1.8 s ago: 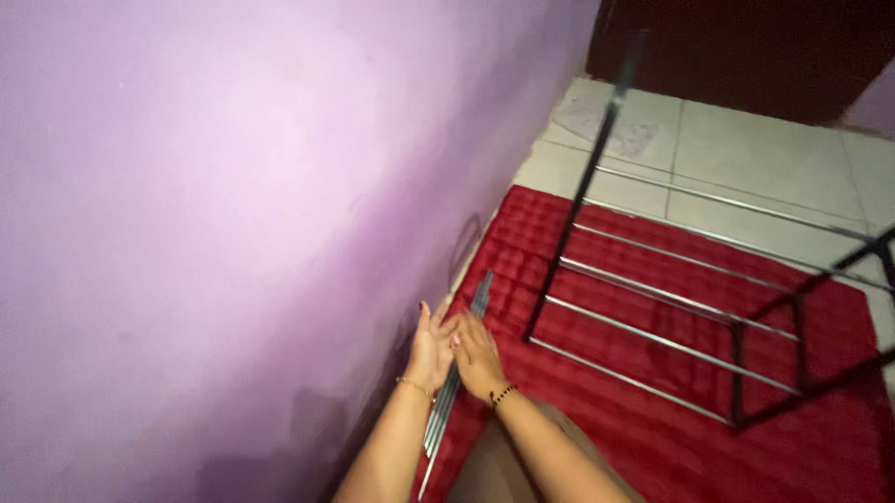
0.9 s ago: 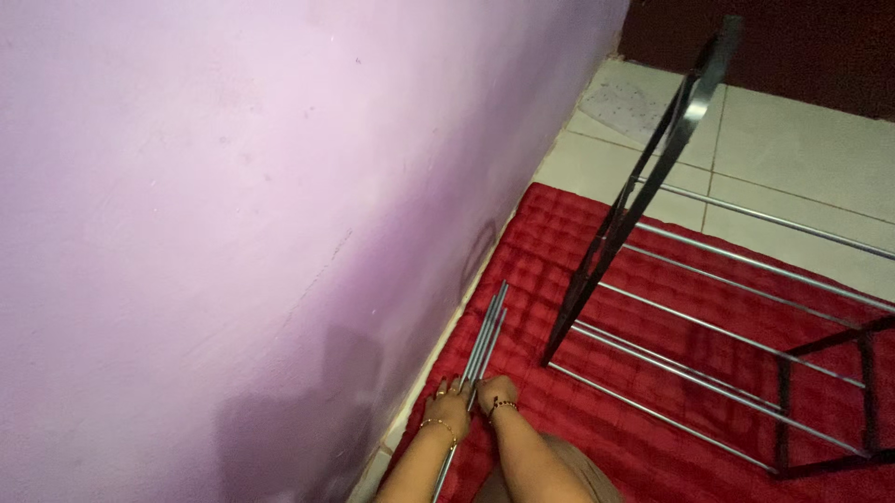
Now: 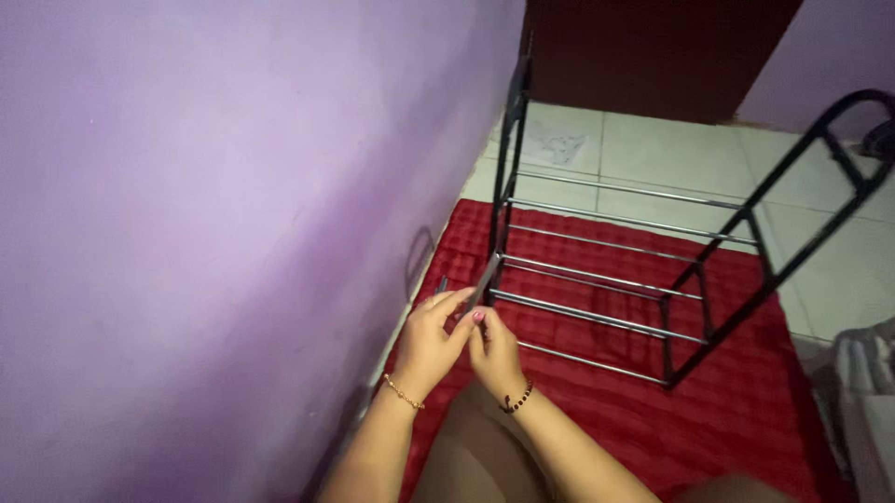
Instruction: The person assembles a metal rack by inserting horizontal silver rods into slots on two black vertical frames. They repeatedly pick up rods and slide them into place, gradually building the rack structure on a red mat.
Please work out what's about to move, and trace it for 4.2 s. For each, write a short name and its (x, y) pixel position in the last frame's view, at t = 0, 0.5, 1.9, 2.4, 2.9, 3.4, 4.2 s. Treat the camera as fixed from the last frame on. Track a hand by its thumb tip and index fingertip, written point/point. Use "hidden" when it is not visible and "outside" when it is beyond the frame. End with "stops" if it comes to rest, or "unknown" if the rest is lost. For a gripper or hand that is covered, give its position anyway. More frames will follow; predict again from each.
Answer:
silver metal rod: (466, 316) (596, 307) (649, 275) (641, 274) (646, 263) (630, 270) (630, 272)
left hand: (475, 318)/(468, 294) (501, 283)/(494, 266) (483, 240)/(481, 232) (479, 250)/(480, 235) (475, 255)/(478, 237) stops
right hand: (471, 325)/(471, 314) (554, 298)/(543, 275) (575, 259)/(567, 250) (571, 258)/(564, 251) (566, 250)/(561, 246) (554, 260)/(558, 251) (544, 251)/(552, 261)

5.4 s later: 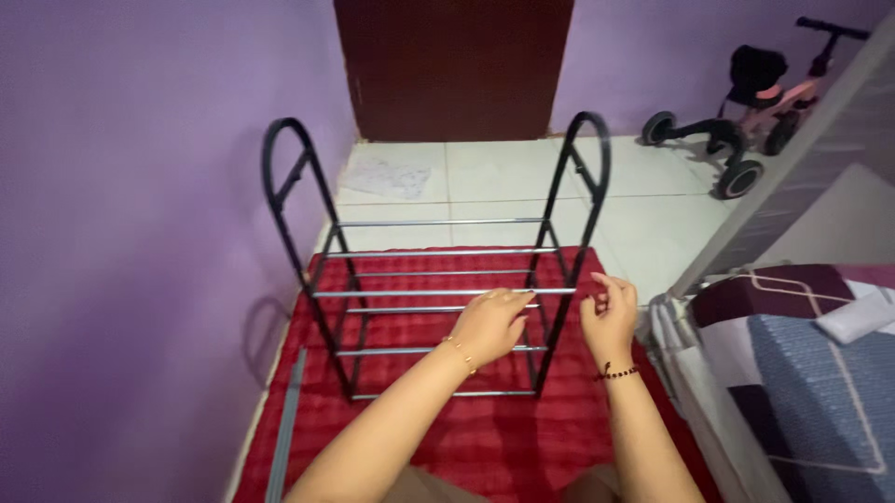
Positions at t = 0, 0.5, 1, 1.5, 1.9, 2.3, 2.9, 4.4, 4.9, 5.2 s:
left hand: (523, 318)/(530, 292) (555, 291)/(555, 289) (549, 289)/(554, 288) (547, 290)/(551, 287) (546, 287)/(551, 286) (549, 289)/(553, 287) (552, 288)/(550, 290) (273, 397)/(300, 381) (294, 459)/(298, 443) (305, 466)/(306, 450)
right hand: (591, 298)/(593, 276) (567, 286)/(560, 280) (571, 284)/(561, 281) (573, 282)/(564, 281) (572, 282)/(563, 280) (574, 284)/(565, 282) (569, 285)/(568, 282) (289, 408)/(284, 381) (308, 433)/(309, 445) (308, 439)/(311, 454)

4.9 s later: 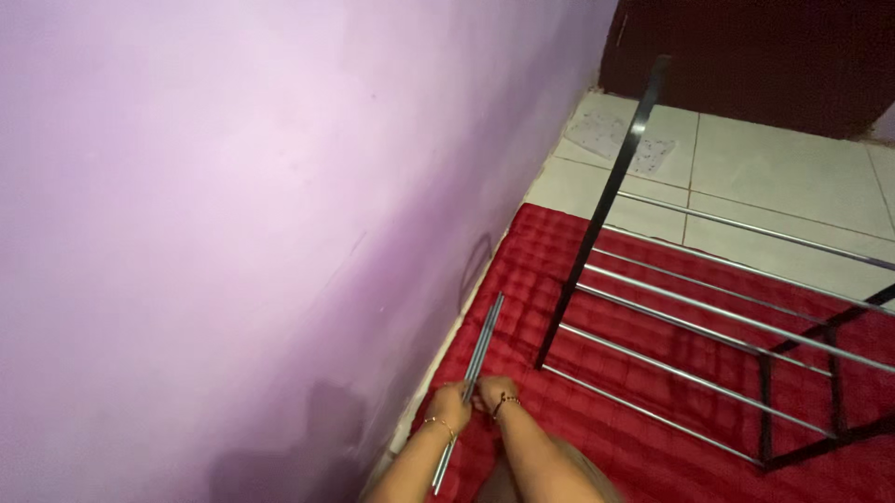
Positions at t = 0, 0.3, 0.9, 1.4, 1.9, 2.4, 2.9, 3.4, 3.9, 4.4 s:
silver metal rod: hidden (475, 385) (482, 378) (489, 340) (585, 358) (702, 374) outside outside (893, 187) (888, 178)
left hand: (466, 396)/(471, 383) (468, 404)/(471, 389) (466, 397)/(467, 380) (497, 344)/(484, 314) (556, 345)/(537, 307) (623, 341)/(629, 327) (604, 226)/(557, 197) (600, 85)/(611, 100) (615, 122)/(621, 119) (621, 120)/(625, 122)
right hand: (477, 376)/(475, 387) (474, 380)/(473, 394) (482, 375)/(482, 382) (489, 362)/(492, 359) (603, 389)/(608, 377) (685, 396)/(689, 364) (770, 297)/(773, 274) (756, 157)/(749, 139) (731, 139)/(723, 125) (732, 130)/(722, 120)

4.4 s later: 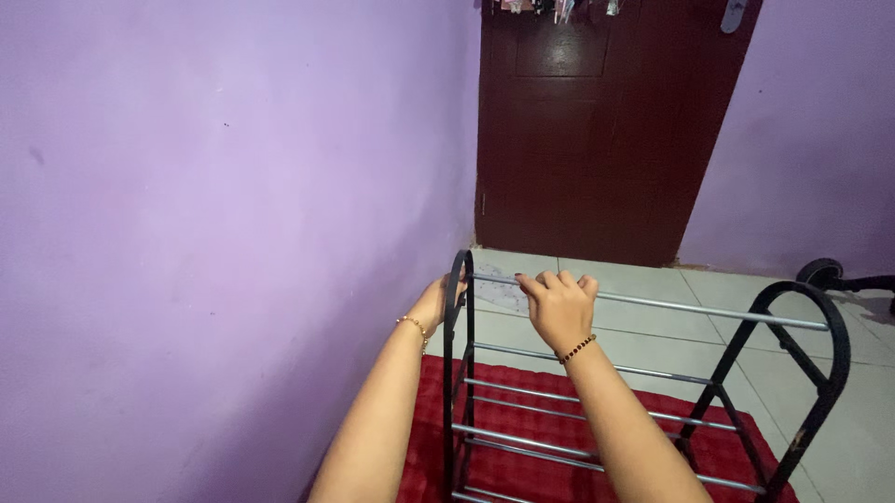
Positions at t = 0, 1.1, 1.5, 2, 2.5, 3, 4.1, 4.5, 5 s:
silver metal rod: (640, 302) (623, 307) (624, 292) (608, 285) (608, 285) (608, 285) (603, 301) stops
left hand: (463, 284)/(469, 284) (458, 291)/(462, 283) (448, 275)/(462, 282) (486, 363)/(467, 322) (684, 414)/(695, 361) (761, 365)/(774, 317) (769, 332)/(778, 329) (764, 331)/(772, 330) (764, 330)/(769, 328)
right hand: (528, 286)/(519, 280) (519, 285)/(516, 299) (520, 281)/(520, 275) (652, 355)/(659, 323) (828, 375)/(848, 357) (862, 419)/(871, 406) (814, 351)/(786, 347) (811, 349)/(783, 344) (809, 348)/(782, 339)

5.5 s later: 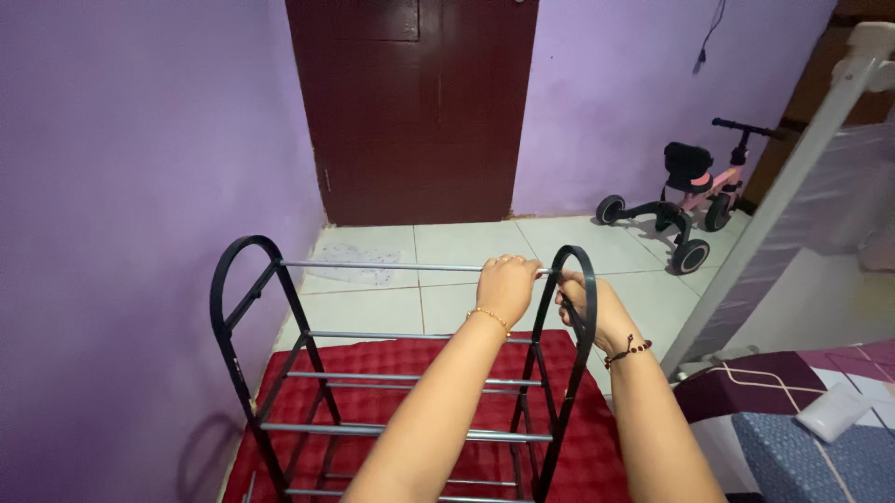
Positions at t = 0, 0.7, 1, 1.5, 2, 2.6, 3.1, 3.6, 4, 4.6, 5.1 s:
silver metal rod: (417, 267) (411, 270) (411, 269) (427, 251) stops
silver metal rod: hidden hidden hidden hidden hidden hidden outside outside outside (285, 496) (380, 456)
left hand: (533, 272)/(537, 272) (527, 277)/(533, 279) (525, 277)/(535, 276) (533, 275)/(534, 240) (340, 431)/(348, 414) outside outside outside outside (255, 486)/(257, 473) (305, 443)/(304, 416)
right hand: (563, 283)/(548, 279) (553, 282)/(546, 296) (552, 284)/(546, 296) (580, 271)/(573, 271) (359, 400)/(366, 371) outside outside outside outside outside/(292, 495) (369, 468)/(327, 433)

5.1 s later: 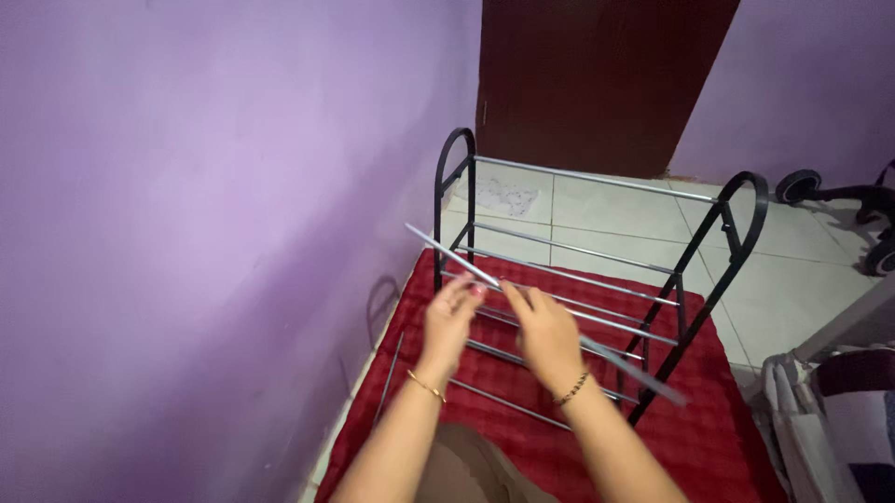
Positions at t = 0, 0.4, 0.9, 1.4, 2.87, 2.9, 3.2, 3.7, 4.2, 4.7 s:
silver metal rod: (538, 310) (595, 265) (638, 216) (605, 194) (601, 211) (601, 211) (603, 213) (602, 213) (601, 208) (603, 204)
left hand: (476, 292)/(475, 275) (476, 245)/(485, 252) (464, 206)/(407, 179) (455, 192)/(452, 169) (447, 197)/(451, 177) stops
right hand: (527, 317)/(504, 282) (549, 274)/(517, 246) (533, 199)/(513, 181) (517, 183)/(498, 169) (525, 202)/(503, 182) (526, 202)/(504, 182) (525, 203)/(502, 183) (521, 201)/(502, 181) (517, 195)/(502, 183) (509, 188)/(502, 183)

